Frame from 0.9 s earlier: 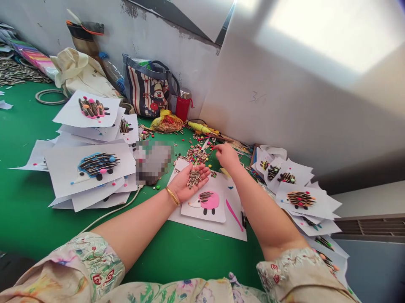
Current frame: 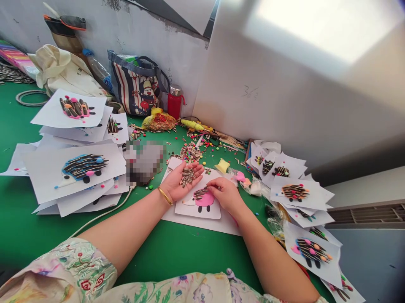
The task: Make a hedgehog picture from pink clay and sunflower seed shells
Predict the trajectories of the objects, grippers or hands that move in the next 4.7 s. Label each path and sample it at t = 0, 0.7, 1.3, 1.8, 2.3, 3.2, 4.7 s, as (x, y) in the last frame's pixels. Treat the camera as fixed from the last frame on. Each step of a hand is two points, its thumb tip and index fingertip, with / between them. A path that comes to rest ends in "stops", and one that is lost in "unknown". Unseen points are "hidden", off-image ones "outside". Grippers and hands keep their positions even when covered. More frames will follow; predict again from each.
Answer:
right hand: (209, 187)/(206, 186) (209, 188)/(204, 189) (213, 185)/(208, 184) (241, 162)/(239, 159) (222, 183)/(215, 178) (208, 195)/(203, 194) (244, 163)/(240, 164)

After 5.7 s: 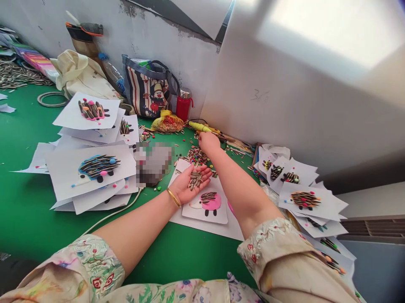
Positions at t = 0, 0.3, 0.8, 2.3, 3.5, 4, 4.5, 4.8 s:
right hand: (200, 139)/(202, 136) (213, 154)/(211, 154) (217, 201)/(213, 200) (212, 200)/(209, 200) (230, 192)/(223, 185) stops

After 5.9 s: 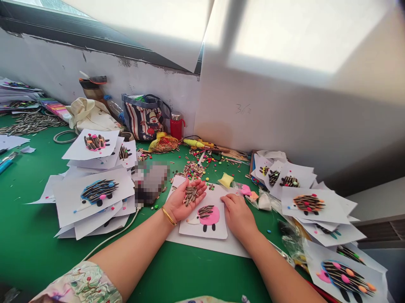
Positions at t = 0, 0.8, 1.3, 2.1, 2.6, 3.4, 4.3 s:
right hand: (229, 206)/(220, 199) (208, 177)/(206, 178) (214, 174)/(209, 172) (216, 215)/(213, 213) (213, 214)/(210, 214) (212, 185)/(209, 187) (221, 182)/(215, 179)

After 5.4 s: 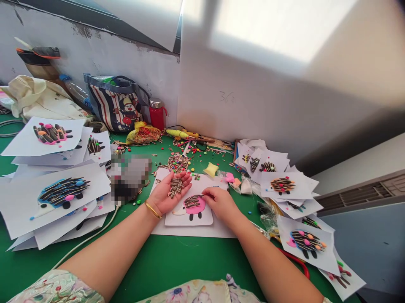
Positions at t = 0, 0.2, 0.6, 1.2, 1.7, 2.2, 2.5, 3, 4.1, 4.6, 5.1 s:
right hand: (205, 196)/(200, 196) (204, 197)/(200, 197) (204, 197)/(200, 196) (203, 196)/(200, 197) (203, 196)/(199, 197) (204, 195)/(201, 191) (199, 185)/(197, 187) (179, 159)/(179, 160) (206, 200)/(202, 199) (203, 200)/(199, 199) (202, 200)/(198, 200)

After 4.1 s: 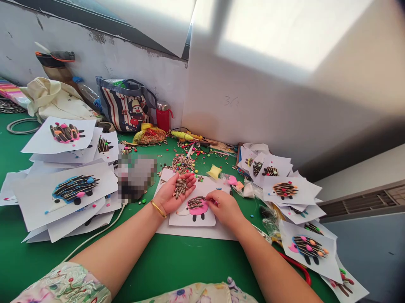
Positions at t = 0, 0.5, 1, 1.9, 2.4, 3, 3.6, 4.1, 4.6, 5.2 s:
right hand: (209, 201)/(205, 201) (207, 201)/(203, 200) (205, 201)/(201, 201) (205, 201)/(202, 202) (205, 201)/(201, 202) (206, 183)/(203, 186) (197, 166)/(196, 168) (215, 200)/(210, 198) (209, 205)/(205, 205) (208, 205)/(204, 205)

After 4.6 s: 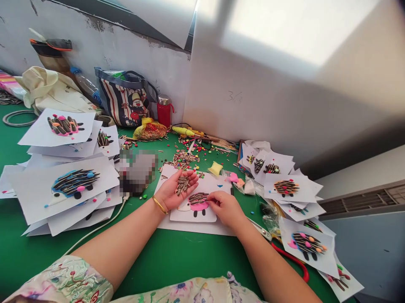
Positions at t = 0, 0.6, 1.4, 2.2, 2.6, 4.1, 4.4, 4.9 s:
right hand: (210, 201)/(206, 201) (209, 201)/(205, 201) (208, 202)/(204, 200) (162, 151)/(159, 150) (173, 153)/(169, 150) (214, 199)/(209, 199) stops

